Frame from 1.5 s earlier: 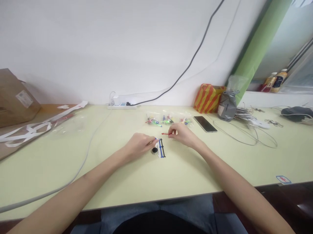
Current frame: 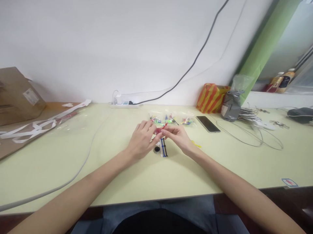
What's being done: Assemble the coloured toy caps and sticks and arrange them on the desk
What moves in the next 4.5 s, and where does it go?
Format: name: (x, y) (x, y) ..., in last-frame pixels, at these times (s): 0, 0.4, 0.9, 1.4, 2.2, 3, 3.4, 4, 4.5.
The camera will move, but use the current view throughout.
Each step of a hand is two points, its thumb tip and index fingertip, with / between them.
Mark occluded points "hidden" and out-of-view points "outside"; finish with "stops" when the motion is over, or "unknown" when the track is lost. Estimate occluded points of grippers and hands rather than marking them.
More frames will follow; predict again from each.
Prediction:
red plastic stick: (163, 129) (163, 131) (169, 139) (168, 144) (164, 150) (163, 149) stops
red toy cap: (158, 131) (161, 133) (156, 134) (152, 134) stops
left hand: (161, 134)/(157, 134) (162, 137)/(161, 135) (158, 136)/(159, 142) (156, 132)/(158, 130) (157, 134)/(159, 132) stops
right hand: (161, 131)/(158, 134) (162, 129)/(164, 135) (163, 130)/(167, 136) (165, 135)/(170, 145) (164, 138)/(164, 140) (163, 145)/(162, 147) (168, 141)/(165, 143) (165, 141)/(163, 145) (167, 138)/(162, 138)

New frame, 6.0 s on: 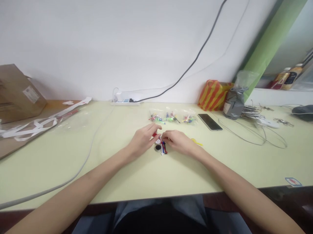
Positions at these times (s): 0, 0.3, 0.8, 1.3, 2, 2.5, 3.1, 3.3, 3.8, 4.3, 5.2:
red toy cap: (155, 135) (155, 134) (156, 136) (159, 134) (169, 134) (168, 139) (167, 139) stops
left hand: (159, 134)/(162, 131) (159, 135)/(161, 132) (162, 137)/(161, 130) (159, 136)/(163, 130) (156, 130)/(159, 121) (154, 130)/(159, 125) (155, 130)/(158, 125) (155, 130)/(159, 126) (156, 132)/(160, 127) (156, 134)/(161, 128) (159, 134)/(162, 128)
right hand: (166, 139)/(164, 144) (168, 137)/(163, 139) (165, 133)/(162, 136) (161, 135)/(162, 139) (170, 133)/(173, 137) (169, 138)/(173, 141) (168, 137)/(170, 140) (167, 137)/(170, 140) (169, 137)/(169, 139) (168, 136)/(168, 138) (174, 129)/(174, 132)

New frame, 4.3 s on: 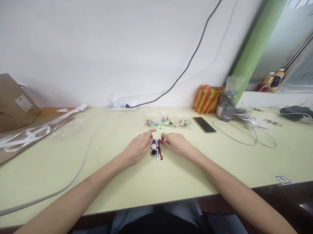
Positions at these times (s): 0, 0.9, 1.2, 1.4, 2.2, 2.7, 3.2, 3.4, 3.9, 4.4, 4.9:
green plastic stick: hidden hidden (158, 136) (158, 136) (162, 145) (159, 150) (157, 152) stops
green toy cap: hidden hidden hidden (155, 140) (152, 137) (153, 136) (152, 139) (158, 137) (164, 148) stops
left hand: (152, 138)/(157, 133) (154, 139)/(158, 132) (161, 143)/(158, 141) (160, 143)/(156, 143) (156, 139)/(153, 141) (157, 139)/(153, 139) (161, 145)/(151, 144) (160, 142)/(156, 132) (151, 134)/(155, 126) (152, 135)/(156, 128) (152, 136)/(156, 130)
right hand: (164, 140)/(165, 142) (169, 133)/(170, 136) (159, 138)/(161, 139) (157, 138)/(159, 140) (159, 133)/(164, 141) (159, 140)/(163, 145) (154, 138)/(157, 141) (159, 137)/(161, 138) (168, 147)/(166, 148) (167, 145)/(164, 147) (173, 139)/(172, 139)

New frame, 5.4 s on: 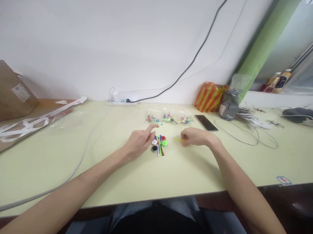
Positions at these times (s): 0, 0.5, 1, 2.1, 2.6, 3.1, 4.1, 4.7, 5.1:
yellow plastic stick: (182, 140) (161, 135) (161, 128) (160, 145) stops
yellow toy cap: hidden (161, 136) (158, 132) hidden hidden hidden (163, 137) (167, 149) (166, 150)
left hand: (154, 133)/(159, 129) (161, 140)/(157, 139) (158, 136)/(160, 133) (155, 134)/(154, 139) (156, 136)/(156, 141) (157, 136)/(158, 134) (162, 140)/(158, 130) (154, 134)/(158, 129) (147, 130)/(152, 124)
right hand: (186, 145)/(187, 142) (160, 140)/(159, 133) (160, 132)/(161, 131) (161, 136)/(167, 142) (160, 134)/(166, 143) (163, 131)/(167, 140) (165, 138)/(165, 139) (170, 150)/(172, 150) (169, 134)/(174, 135)

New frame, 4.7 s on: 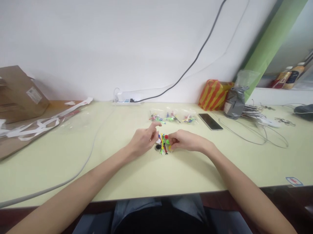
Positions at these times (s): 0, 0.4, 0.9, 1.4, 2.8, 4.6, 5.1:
clear plastic bag: (156, 116) (156, 116) (156, 116) (156, 116) (170, 114) (124, 117) (123, 111)
left hand: (157, 133)/(161, 127) (150, 129)/(155, 123) (137, 124)/(139, 116) (140, 126)/(141, 120) (144, 131)/(145, 122) (121, 113)/(125, 112) (122, 112)/(124, 113)
right hand: (173, 149)/(175, 148) (172, 132)/(177, 134) (174, 128)/(175, 131) (172, 130)/(168, 124) (176, 115)/(177, 109) unknown

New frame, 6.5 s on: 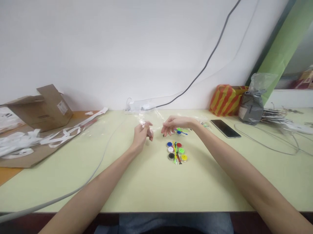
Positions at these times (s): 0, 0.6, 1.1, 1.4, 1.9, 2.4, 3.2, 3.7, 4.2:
black plastic stick with cap: (164, 134) (164, 134) (166, 131) (159, 119) (150, 120) (153, 120) (157, 125) (156, 126) (175, 127)
left hand: (151, 121)/(151, 125) (142, 128)/(133, 118) (146, 129)/(150, 122) (148, 124)/(149, 121) (154, 125)/(154, 130) (154, 126)/(154, 131) (156, 129)/(155, 132) (157, 130)/(156, 132) (171, 132)/(168, 129)
right hand: (162, 125)/(163, 134) (168, 124)/(167, 124) (166, 129)/(163, 130) (162, 119)/(161, 119) (152, 124)/(156, 121) (153, 130)/(155, 125) (153, 138)/(157, 130) (156, 137)/(157, 132) (167, 130)/(170, 129)

